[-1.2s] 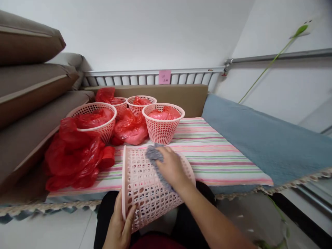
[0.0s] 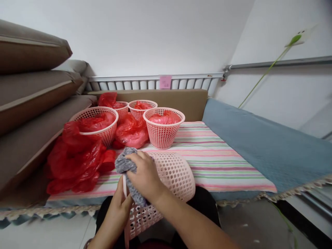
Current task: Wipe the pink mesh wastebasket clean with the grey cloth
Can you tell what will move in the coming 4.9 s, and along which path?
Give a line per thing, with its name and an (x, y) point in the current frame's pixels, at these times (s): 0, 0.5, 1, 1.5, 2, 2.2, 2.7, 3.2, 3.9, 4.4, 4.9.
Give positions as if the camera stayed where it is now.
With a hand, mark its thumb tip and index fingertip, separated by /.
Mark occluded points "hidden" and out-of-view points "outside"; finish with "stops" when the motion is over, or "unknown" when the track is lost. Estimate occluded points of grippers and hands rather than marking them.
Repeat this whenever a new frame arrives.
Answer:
empty pink mesh wastebasket: (160, 188) (156, 182) (155, 191) (153, 195) (150, 195) (153, 179) (146, 176) (152, 174) (151, 177) (152, 177) (151, 183)
grey cloth: (130, 172) (187, 169) (150, 168) (174, 174) (185, 176) (183, 172) (169, 169) (145, 167) (144, 166) (182, 164) (158, 168)
left hand: (136, 184)/(130, 166) (141, 194)/(136, 176) (137, 183)/(131, 168) (134, 194)/(129, 179) (133, 186)/(130, 167) (139, 185)/(133, 164) (137, 179)/(131, 164) (140, 190)/(131, 173) (136, 182)/(128, 166) (143, 199)/(136, 179) (136, 180)/(128, 163)
right hand: (138, 166)/(132, 157) (187, 157)/(186, 150) (151, 163)/(149, 153) (174, 162)/(170, 153) (181, 162)/(190, 148) (180, 159)/(189, 145) (171, 164)/(173, 150) (155, 166)/(146, 151) (152, 167)/(145, 152) (183, 161)/(179, 149) (165, 172)/(159, 156)

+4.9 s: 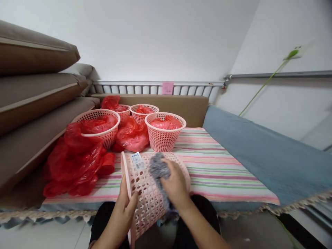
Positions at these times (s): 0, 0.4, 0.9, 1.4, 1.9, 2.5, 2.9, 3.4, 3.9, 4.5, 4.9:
empty pink mesh wastebasket: (152, 190) (154, 193) (151, 192) (159, 190) (156, 196) (154, 195) (155, 198) (155, 199) (161, 198) (164, 205) (159, 197)
grey cloth: (160, 175) (157, 187) (184, 183) (138, 187) (186, 181) (173, 178) (164, 177) (159, 173) (181, 172) (141, 172) (161, 171)
left hand: (138, 186)/(130, 168) (137, 201)/(129, 181) (137, 185)/(131, 171) (144, 199)/(141, 186) (140, 179)/(136, 165) (138, 184)/(134, 172) (140, 200)/(135, 185) (140, 205)/(139, 190) (141, 215)/(138, 196) (142, 191)/(134, 176) (141, 194)/(133, 179)
right hand: (166, 179)/(162, 162) (168, 192)/(158, 173) (188, 184)/(183, 168) (152, 190)/(138, 168) (190, 180)/(184, 165) (179, 178)/(171, 159) (167, 172)/(159, 159) (165, 169)/(157, 156) (182, 166)/(172, 158) (148, 170)/(142, 157) (168, 170)/(158, 158)

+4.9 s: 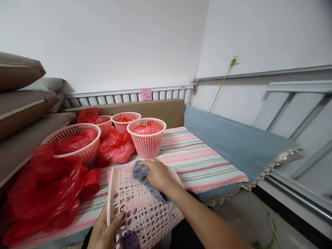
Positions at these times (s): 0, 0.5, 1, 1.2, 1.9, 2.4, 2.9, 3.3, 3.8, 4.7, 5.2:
empty pink mesh wastebasket: (144, 204) (148, 202) (151, 201) (152, 200) (127, 186) (119, 197) (122, 197) (124, 191) (124, 198) (124, 186) (124, 195)
grey cloth: (144, 178) (138, 178) (168, 175) (179, 174) (177, 182) (157, 181) (160, 173) (125, 153) (117, 157) (140, 154) (130, 164)
right hand: (151, 175)/(141, 165) (145, 176)/(137, 162) (171, 170)/(163, 158) (179, 170)/(171, 158) (176, 172)/(172, 158) (153, 168)/(151, 155) (152, 162)/(150, 152) (120, 150)/(113, 145) (113, 153)/(105, 152) (146, 150)/(130, 141) (137, 163)/(119, 160)

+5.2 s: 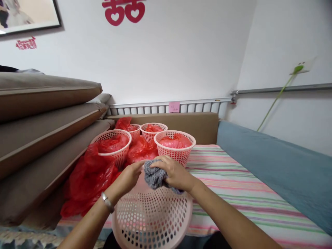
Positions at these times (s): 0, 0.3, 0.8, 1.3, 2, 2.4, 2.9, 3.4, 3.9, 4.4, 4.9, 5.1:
empty pink mesh wastebasket: (152, 206) (153, 198) (152, 195) (154, 205) (157, 204) (161, 209) (157, 208) (153, 209) (153, 200) (144, 193) (148, 199) (146, 201)
grey cloth: (157, 175) (163, 166) (179, 182) (160, 162) (178, 166) (165, 164) (201, 211) (181, 211) (151, 215) (149, 214) (148, 193) (148, 186)
left hand: (141, 172)/(149, 161) (142, 166)/(149, 155) (133, 176)/(132, 165) (144, 162)/(147, 159) (131, 171)/(132, 167) (144, 164)/(147, 163) (137, 170)/(140, 166) (128, 182)/(130, 177) (126, 181)/(126, 174) (153, 221)/(149, 202) unknown
right hand: (165, 176)/(150, 169) (170, 165)/(161, 154) (182, 179)/(182, 166) (168, 163)/(157, 151) (183, 168)/(173, 152) (173, 168)/(162, 153) (201, 206)/(208, 189) (189, 217)/(187, 187) (182, 197)/(186, 179) (170, 213)/(162, 187) (171, 219)/(171, 205) (172, 214)/(172, 208)

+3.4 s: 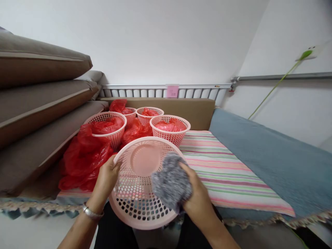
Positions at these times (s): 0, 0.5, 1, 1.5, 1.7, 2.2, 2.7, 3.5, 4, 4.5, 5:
empty pink mesh wastebasket: (147, 182) (147, 175) (138, 170) (142, 175) (140, 177) (144, 177) (146, 175) (143, 176) (145, 176) (141, 177) (148, 175)
grey cloth: (171, 183) (144, 187) (142, 186) (143, 170) (143, 165) (151, 178) (159, 176) (158, 179) (156, 171) (149, 168) (169, 181)
left hand: (123, 160)/(125, 156) (121, 160)/(121, 154) (146, 192)/(143, 177) unknown
right hand: (178, 188)/(179, 164) (173, 173)/(178, 158) (161, 185)/(155, 165) (162, 190)/(162, 179) (163, 186)/(163, 182) (170, 184)/(165, 182) (174, 182)/(166, 182) (174, 179)/(164, 180) (171, 182)/(161, 185) (170, 180)/(160, 184) (172, 183)/(161, 184)

